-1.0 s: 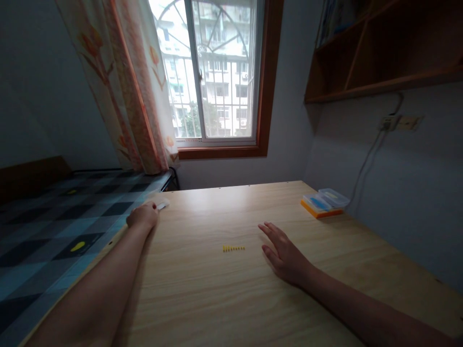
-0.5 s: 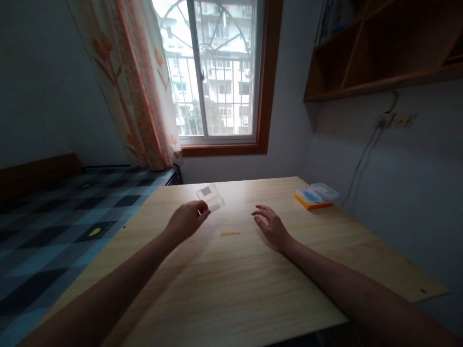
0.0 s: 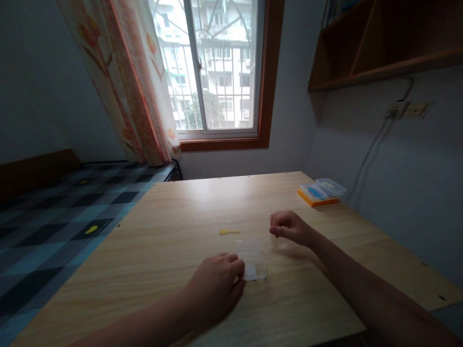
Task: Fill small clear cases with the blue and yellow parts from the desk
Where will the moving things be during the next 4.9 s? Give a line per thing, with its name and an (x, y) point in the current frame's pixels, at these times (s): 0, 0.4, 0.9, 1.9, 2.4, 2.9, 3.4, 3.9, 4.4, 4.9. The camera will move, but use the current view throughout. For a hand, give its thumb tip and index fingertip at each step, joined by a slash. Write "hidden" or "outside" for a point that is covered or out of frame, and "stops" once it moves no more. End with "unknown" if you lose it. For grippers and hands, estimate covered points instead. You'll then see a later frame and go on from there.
small yellow part: (221, 232) (221, 232) (222, 233) (240, 263) (245, 270) (246, 270) (244, 264) stops
left hand: (239, 282)/(238, 285) (222, 235)/(220, 236) (220, 233)/(221, 232) (239, 268)/(242, 268) (242, 271)/(244, 265) (244, 277)/(249, 258) (247, 280)/(247, 263) (239, 265)/(235, 261) (222, 238)/(224, 237) (222, 234)/(224, 228)
right hand: (268, 231)/(278, 239) (274, 263)/(271, 259) (268, 268)/(255, 256) (267, 279)/(260, 278) (268, 277)/(262, 277) (258, 274)/(257, 281) (255, 272)/(256, 278) (255, 272)/(257, 279) (256, 271)/(256, 277) (255, 270)/(253, 275)

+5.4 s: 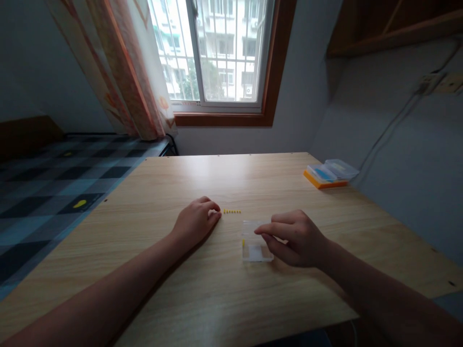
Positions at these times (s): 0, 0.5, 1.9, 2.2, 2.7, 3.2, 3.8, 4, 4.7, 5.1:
small yellow part: (220, 213) (247, 249) (245, 248) (246, 247) (250, 248) (254, 249) (247, 243) stops
left hand: (219, 213)/(220, 215) (240, 252)/(246, 253) (236, 247)/(248, 250) (235, 247)/(248, 250) (237, 246)/(248, 249) (237, 246)/(249, 249) (233, 245)/(248, 248) stops
right hand: (266, 237)/(257, 239) (270, 247)/(263, 252) (268, 257)/(267, 261) (264, 258)/(258, 260) (261, 255)/(265, 259) (266, 256)/(269, 260) (261, 252)/(257, 254) stops

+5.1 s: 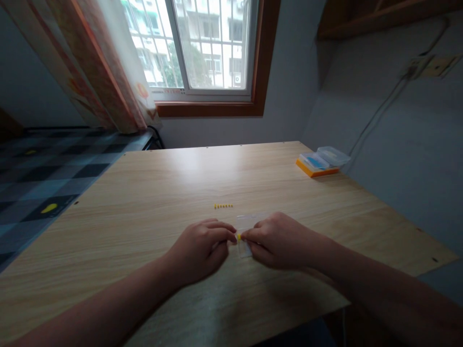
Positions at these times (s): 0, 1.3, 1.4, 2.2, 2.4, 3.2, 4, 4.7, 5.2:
small yellow part: (215, 207) (215, 207) (215, 207) (215, 207) (215, 207) (215, 207) (210, 211) (207, 222) (236, 245)
left hand: (224, 242)/(238, 246) (224, 240)/(236, 244) (224, 240)/(237, 243) (225, 239)/(240, 238) (225, 239)/(241, 239) (215, 232)/(226, 236) (209, 212)/(209, 216) (205, 222)/(204, 225) (229, 247)/(234, 248)
right hand: (252, 245)/(250, 248) (254, 245)/(245, 248) (254, 246)/(248, 249) (254, 245)/(253, 251) (253, 247)/(254, 253) (255, 245)/(260, 252) (287, 215)/(277, 224) (277, 221)/(270, 229) (273, 228)/(267, 235)

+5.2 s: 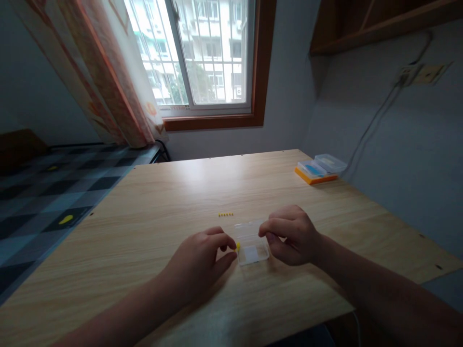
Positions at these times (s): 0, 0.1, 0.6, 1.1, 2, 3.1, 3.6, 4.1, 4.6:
small yellow part: (237, 253) (242, 254) (245, 258) (245, 257) (241, 247) stops
left hand: (231, 254)/(235, 255) (236, 257)/(240, 257) (232, 246)/(239, 250) (225, 251)/(243, 253) (222, 251)/(241, 254) (222, 249)/(241, 251) (221, 247)/(239, 248) (219, 245)/(234, 249) (218, 243)/(231, 247)
right hand: (269, 235)/(264, 241) (265, 240)/(261, 246) (266, 255)/(264, 261) (263, 258)/(249, 263) (258, 257)/(254, 262) (253, 255)/(255, 259) (252, 253)/(257, 258) (253, 253)/(256, 258) (254, 258)/(244, 260)

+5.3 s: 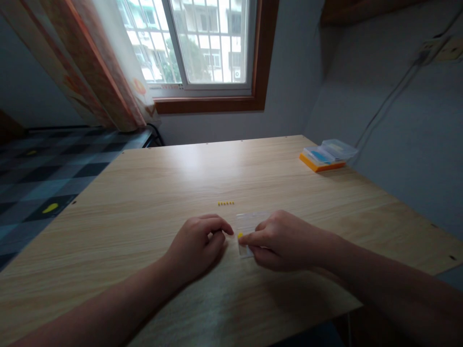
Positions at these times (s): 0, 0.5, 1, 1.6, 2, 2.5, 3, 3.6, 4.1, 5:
small yellow part: (218, 203) (218, 203) (218, 203) (218, 203) (218, 203) (218, 203) (218, 203) (217, 207) (212, 204) (248, 249)
left hand: (218, 235)/(232, 239) (218, 235)/(232, 239) (220, 237)/(235, 240) (221, 236)/(236, 239) (220, 236)/(236, 240) (208, 217)/(217, 216) (215, 206)/(218, 203) (216, 205)/(217, 209) (209, 203)/(210, 206) (242, 251)/(248, 260)
right hand: (257, 249)/(253, 252) (257, 247)/(252, 251) (255, 247)/(255, 251) (254, 245)/(258, 250) (254, 245)/(259, 250) (278, 223)/(269, 230) (274, 181)/(266, 186) (274, 173)/(266, 178) (275, 170)/(267, 175) (299, 209)/(283, 214)

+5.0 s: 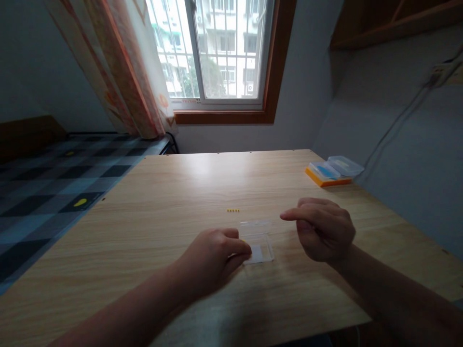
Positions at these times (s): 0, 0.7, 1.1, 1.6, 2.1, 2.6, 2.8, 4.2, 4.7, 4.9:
left hand: (245, 255)/(250, 265) (243, 246)/(248, 252) (237, 247)/(244, 251) (237, 248)/(245, 248) (237, 250)/(246, 247) (238, 250)/(246, 248) (238, 252)/(246, 249) (238, 251)/(246, 250) (236, 253)/(245, 251) (228, 239)/(231, 244)
right hand: (297, 219)/(282, 222) (284, 246)/(280, 255) (272, 259)/(265, 267) (275, 259)/(266, 266) (270, 257)/(256, 262) (265, 256)/(250, 258) (263, 257)/(255, 261) (262, 259)/(252, 263) (265, 261)/(250, 264) (274, 256)/(261, 265)

